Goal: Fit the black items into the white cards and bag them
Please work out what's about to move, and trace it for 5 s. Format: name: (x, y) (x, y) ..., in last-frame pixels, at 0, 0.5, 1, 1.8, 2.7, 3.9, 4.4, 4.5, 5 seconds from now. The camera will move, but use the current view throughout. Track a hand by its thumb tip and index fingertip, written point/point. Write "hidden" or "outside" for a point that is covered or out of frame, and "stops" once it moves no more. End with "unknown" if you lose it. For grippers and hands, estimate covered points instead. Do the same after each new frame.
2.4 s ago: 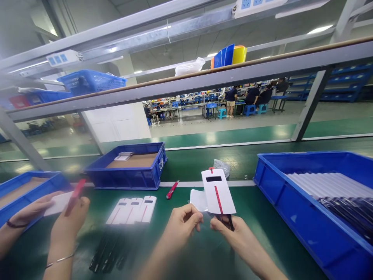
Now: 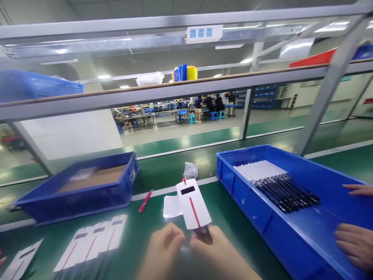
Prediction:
white card with red stripe and black item: (194, 205) (201, 211) (194, 221) hidden (172, 209) (160, 206) (166, 203) (166, 206) (167, 207)
clear plastic bag: (186, 251) (186, 264) (186, 279) (148, 236) (155, 273) (153, 255) (161, 258) (162, 260) (163, 261)
right hand: (190, 242)/(195, 249) (272, 219)/(261, 214) (183, 258)/(193, 273) unknown

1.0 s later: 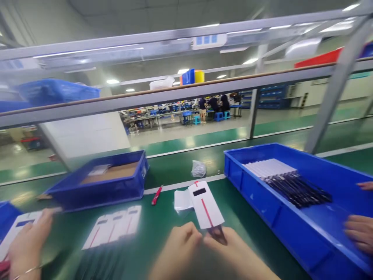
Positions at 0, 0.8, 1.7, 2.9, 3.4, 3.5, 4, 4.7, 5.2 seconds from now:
white card with red stripe and black item: (206, 206) hidden (185, 196) (172, 196) (178, 193) (178, 196) (179, 197) (176, 199) (174, 202)
clear plastic bag: (201, 253) (165, 219) (174, 248) (169, 237) (177, 239) (178, 240) (179, 241) (180, 239) (179, 237)
left hand: (201, 228)/(197, 245) (157, 203)/(160, 214) (172, 218)/(172, 228) (164, 220)/(163, 219) (175, 216)/(175, 223) (177, 216)/(177, 224) (176, 223)/(176, 228) (177, 227)/(177, 232) (173, 233)/(180, 217)

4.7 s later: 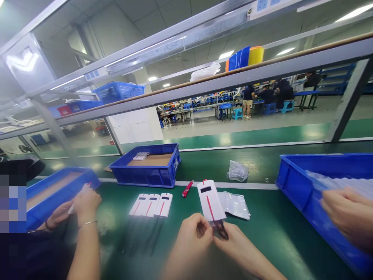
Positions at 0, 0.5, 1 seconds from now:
left hand: (211, 230)/(212, 235) (207, 234)/(216, 222) (213, 246)/(208, 242)
right hand: (208, 232)/(209, 236) (210, 234)/(210, 235) (212, 234)/(211, 228)

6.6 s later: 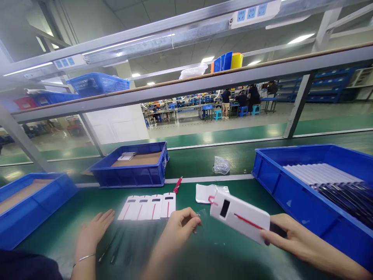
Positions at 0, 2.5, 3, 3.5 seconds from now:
clear plastic bag: (207, 230) (208, 240) (207, 235) (207, 234)
left hand: (129, 212)/(133, 223) (204, 224)/(205, 233) stops

